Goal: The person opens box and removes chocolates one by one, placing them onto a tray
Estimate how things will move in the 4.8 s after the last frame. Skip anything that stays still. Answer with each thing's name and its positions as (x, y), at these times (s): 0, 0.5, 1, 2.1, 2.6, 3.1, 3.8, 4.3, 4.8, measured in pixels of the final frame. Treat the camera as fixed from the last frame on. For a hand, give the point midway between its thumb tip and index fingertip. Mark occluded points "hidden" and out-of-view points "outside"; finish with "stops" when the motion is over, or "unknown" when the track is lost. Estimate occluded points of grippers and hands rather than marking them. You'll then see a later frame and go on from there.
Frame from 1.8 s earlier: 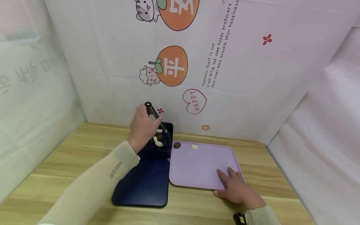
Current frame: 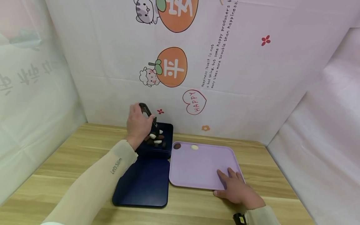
black kitchen tongs: (151, 121) (156, 122) (154, 125) (149, 125) (139, 118) (142, 116) (185, 125) (201, 134) (204, 136)
small dark chocolate: hidden hidden hidden hidden hidden (169, 134) (201, 141) (208, 147) (209, 148)
left hand: (151, 110) (156, 112) (153, 114) (149, 114) (136, 107) (137, 106) (184, 114) (205, 127) (207, 129)

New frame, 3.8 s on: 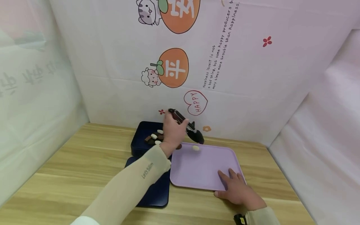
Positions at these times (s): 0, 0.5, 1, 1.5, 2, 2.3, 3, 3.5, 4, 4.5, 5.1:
black kitchen tongs: (186, 125) (202, 135) (205, 136) (202, 134) (180, 113) (165, 108) (157, 118) (157, 125) (152, 126) (145, 123) (155, 126)
small dark chocolate: (202, 142) (209, 147) stops
left hand: (185, 115) (206, 128) (208, 130) (205, 125) (180, 106) (166, 101) (160, 115) (160, 123) (152, 117) (144, 115) (157, 119)

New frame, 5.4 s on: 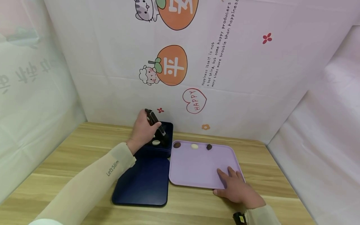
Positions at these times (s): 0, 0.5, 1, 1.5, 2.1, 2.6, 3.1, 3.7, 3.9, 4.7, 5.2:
black kitchen tongs: (157, 126) (157, 126) (149, 121) (144, 119) (180, 120) (213, 134) (221, 140) (222, 141) (221, 141) (219, 139) (218, 140)
oblong dark chocolate: hidden hidden (165, 139) (167, 134) (200, 135) (223, 146) (227, 150) (225, 152) (225, 152) stops
left hand: (159, 119) (160, 119) (148, 112) (138, 108) (176, 109) (214, 127) (224, 135) (225, 136) (224, 136) (222, 134) (221, 135)

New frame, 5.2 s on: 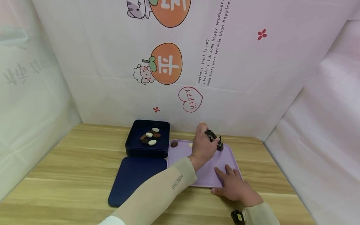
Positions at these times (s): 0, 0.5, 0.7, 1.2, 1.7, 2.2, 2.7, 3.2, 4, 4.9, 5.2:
black kitchen tongs: (214, 139) (214, 138) (211, 133) (182, 111) (146, 107) (131, 117) (129, 118) (130, 123) (124, 119) (133, 116) (150, 118)
rectangular milk chocolate: (143, 137) (143, 137) (143, 137) (143, 137) (143, 137) (143, 137) (143, 137) (142, 138) (140, 138) (159, 136) (170, 140)
left hand: (217, 134) (217, 132) (212, 126) (183, 103) (147, 96) (131, 104) (130, 113) (130, 115) (124, 110) (131, 107) (149, 108)

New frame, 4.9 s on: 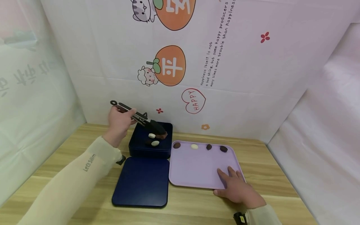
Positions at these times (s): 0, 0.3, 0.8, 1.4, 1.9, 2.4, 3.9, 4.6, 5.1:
black kitchen tongs: (137, 117) (154, 119) (175, 129) (177, 135) (178, 136) (174, 127) (135, 125) (138, 128) (132, 126)
rectangular milk chocolate: (163, 136) (173, 141) (179, 149) (177, 153) stops
left hand: (135, 108) (152, 109) (179, 121) (183, 127) (184, 129) (177, 120) (137, 117) (140, 120) (134, 119)

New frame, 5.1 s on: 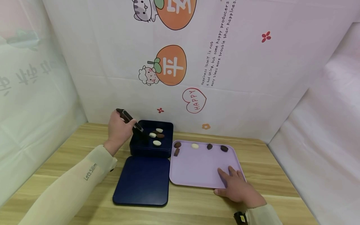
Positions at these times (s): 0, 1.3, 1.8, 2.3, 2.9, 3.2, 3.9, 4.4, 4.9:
black kitchen tongs: (133, 125) (132, 120) (158, 123) (183, 133) (192, 138) (191, 137) (172, 119) (153, 115) (151, 122)
rounded dark chocolate: (147, 140) (159, 131) (179, 140) (192, 150) (196, 152) stops
left hand: (135, 119) (126, 111) (155, 115) (185, 125) (195, 129) (194, 128) (174, 112) (154, 110) (153, 117)

